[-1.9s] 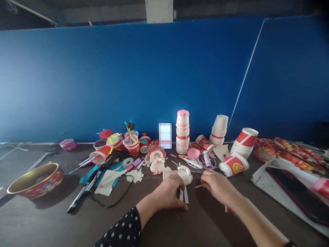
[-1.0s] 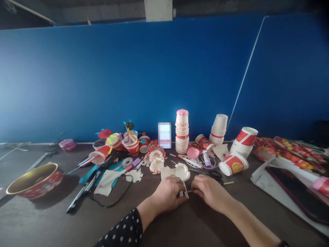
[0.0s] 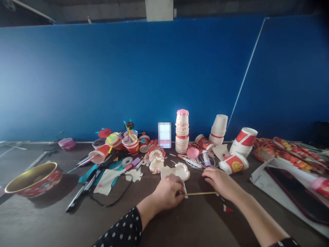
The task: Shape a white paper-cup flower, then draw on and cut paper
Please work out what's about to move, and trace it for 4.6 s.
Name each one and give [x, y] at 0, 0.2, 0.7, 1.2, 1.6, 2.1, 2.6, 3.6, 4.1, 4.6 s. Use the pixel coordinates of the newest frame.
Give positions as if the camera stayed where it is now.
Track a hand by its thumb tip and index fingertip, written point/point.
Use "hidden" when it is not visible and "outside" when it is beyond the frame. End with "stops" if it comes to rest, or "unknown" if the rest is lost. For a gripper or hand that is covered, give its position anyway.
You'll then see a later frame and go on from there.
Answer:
thin wooden stick: [200, 193] [200, 194] [209, 193] [210, 194] [210, 195] [206, 190] [208, 191] stops
right hand: [206, 177]/[202, 179] [207, 176]/[202, 177] [188, 195]/[188, 200] [189, 195]/[189, 201] [191, 195]/[189, 201] [192, 193]/[189, 198] [190, 191]/[187, 196] [194, 193]/[193, 201] [190, 192]/[190, 198] [189, 191]/[187, 197]

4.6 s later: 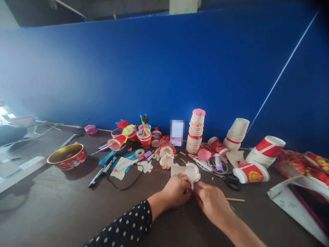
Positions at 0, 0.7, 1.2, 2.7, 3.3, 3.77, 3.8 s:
left hand: [189, 194]/[192, 196] [189, 193]/[191, 196] [189, 192]/[191, 194] [186, 187]/[192, 189] [190, 189]/[191, 192] [186, 188]/[191, 188] [186, 188]/[191, 188]
right hand: [197, 191]/[195, 197] [199, 192]/[195, 198] [198, 190]/[193, 194] [199, 194]/[192, 194] [203, 197]/[194, 195] stops

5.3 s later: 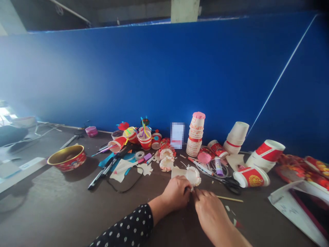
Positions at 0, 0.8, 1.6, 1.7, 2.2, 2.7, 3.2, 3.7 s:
right hand: [200, 201]/[193, 198] [201, 200]/[193, 199] [202, 200]/[193, 198] [202, 200]/[193, 199] [201, 198]/[192, 198] [201, 196]/[193, 196] [201, 198]/[192, 193] [200, 196]/[192, 191]

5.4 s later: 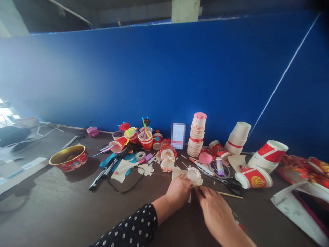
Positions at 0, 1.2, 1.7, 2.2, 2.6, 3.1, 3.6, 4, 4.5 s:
thin wooden stick: [216, 192] [217, 191] [217, 191] [217, 191] [217, 191] [231, 194] [236, 197] stops
right hand: [204, 198]/[195, 190] [207, 196]/[194, 187] [207, 195]/[195, 188] [205, 188]/[197, 186] [205, 185]/[202, 191] [221, 185]/[217, 192] [199, 185]/[195, 189] stops

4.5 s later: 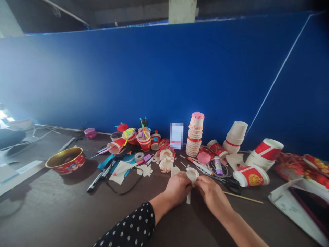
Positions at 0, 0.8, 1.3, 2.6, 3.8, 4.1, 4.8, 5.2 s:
thin wooden stick: [232, 195] [232, 195] [232, 195] [232, 196] [221, 195] [226, 198] [229, 201] [230, 201]
left hand: [190, 186]/[190, 188] [190, 185]/[191, 188] [191, 187]/[193, 188] [190, 196]/[191, 189] [194, 195]/[191, 196] [194, 193]/[191, 196] [192, 191]/[190, 196] [190, 192]/[190, 196]
right hand: [197, 184]/[194, 190] [195, 184]/[193, 191] [195, 185]/[189, 188] [209, 182]/[206, 180] [198, 192]/[196, 196] [198, 194]/[195, 195] [195, 197]/[193, 195] [195, 195]/[194, 195]

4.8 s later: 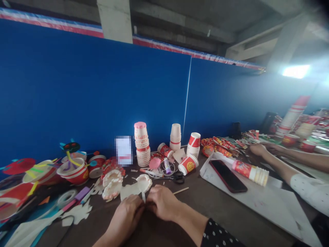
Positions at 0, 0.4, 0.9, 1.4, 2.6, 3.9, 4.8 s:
left hand: [143, 204]/[142, 211] [142, 206]/[142, 211] [142, 205]/[142, 211] [141, 205]/[142, 212] [136, 207]/[140, 211] stops

